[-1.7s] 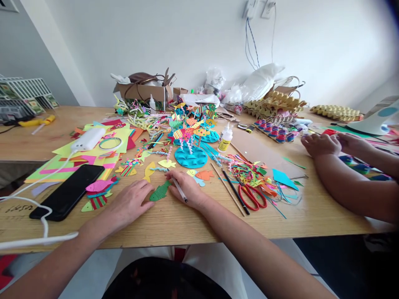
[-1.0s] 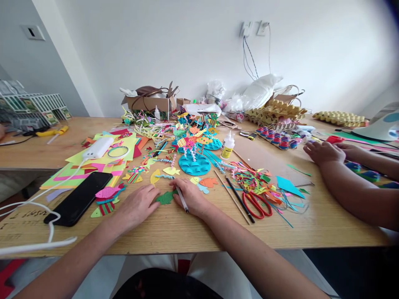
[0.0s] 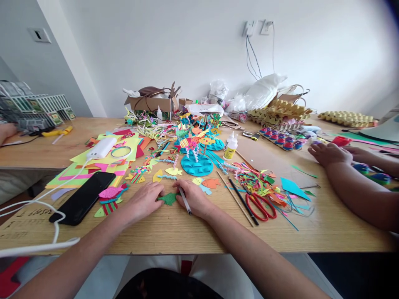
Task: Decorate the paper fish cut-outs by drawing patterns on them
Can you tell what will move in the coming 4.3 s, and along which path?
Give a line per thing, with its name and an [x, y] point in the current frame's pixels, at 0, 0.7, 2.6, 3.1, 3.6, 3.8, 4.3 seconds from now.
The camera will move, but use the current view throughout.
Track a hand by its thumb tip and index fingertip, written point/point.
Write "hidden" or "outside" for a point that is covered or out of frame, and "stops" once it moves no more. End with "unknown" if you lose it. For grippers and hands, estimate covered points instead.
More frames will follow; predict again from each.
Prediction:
clear pen with black end: [185, 199] [190, 195] [226, 188] [221, 188] [219, 186] [224, 186] [196, 201]
dark green paper fish: [168, 199] [106, 199] stops
orange paper fish: [211, 184] [211, 184] [211, 184] [211, 184] [211, 181] [209, 177] [182, 195]
left hand: [160, 200]/[161, 199] [119, 195]/[120, 195] unknown
right hand: [180, 198]/[173, 188] [182, 189]/[176, 183] [214, 175]/[211, 175] [215, 186]/[208, 176] [217, 182]/[209, 175] [217, 182]/[210, 175] [188, 197]/[187, 188]

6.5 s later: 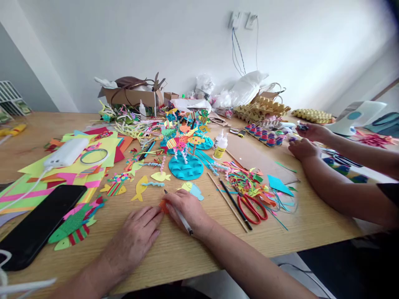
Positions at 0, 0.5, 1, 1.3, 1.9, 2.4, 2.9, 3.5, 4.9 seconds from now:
clear pen with black end: [180, 215] [190, 203] [186, 208] [185, 208] [186, 208] [185, 208] [185, 209] [187, 206] [186, 205]
right hand: [167, 203]/[162, 203] [175, 203]/[170, 202] [171, 206]/[167, 207] [169, 207]/[166, 208] [169, 207]/[165, 208] [169, 208]/[165, 208] [169, 207]/[166, 209] [171, 206]/[167, 206] [172, 206]/[167, 205]

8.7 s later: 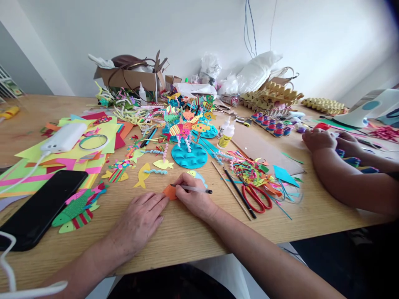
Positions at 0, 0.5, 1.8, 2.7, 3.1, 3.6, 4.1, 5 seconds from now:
right hand: [178, 188]/[175, 188] [177, 190]/[175, 191] [179, 189]/[178, 190] [179, 188]/[178, 189] [181, 187]/[179, 188] [179, 190]/[177, 191] [174, 194]/[171, 195] [174, 196]/[173, 198]

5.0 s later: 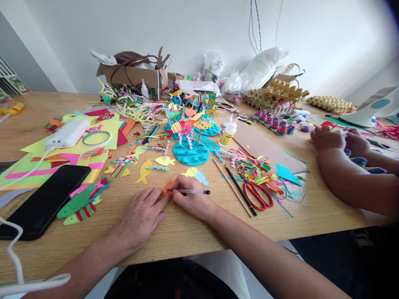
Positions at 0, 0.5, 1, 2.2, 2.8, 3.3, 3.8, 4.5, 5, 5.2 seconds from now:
clear pen with black end: [190, 191] [190, 190] [189, 190] [190, 190] [192, 188] [195, 191] [192, 197] stops

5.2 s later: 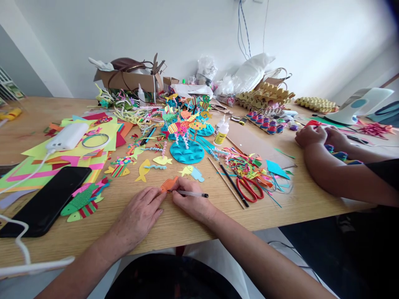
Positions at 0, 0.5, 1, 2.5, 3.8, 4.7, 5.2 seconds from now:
clear pen with black end: [189, 194] [190, 194] [190, 194] [192, 193] [192, 192] [227, 174] hidden
right hand: [175, 193]/[174, 195] [175, 193]/[173, 195] [176, 193]/[175, 195] [178, 193]/[178, 194] [180, 192]/[179, 194] [208, 176]/[207, 176] unknown

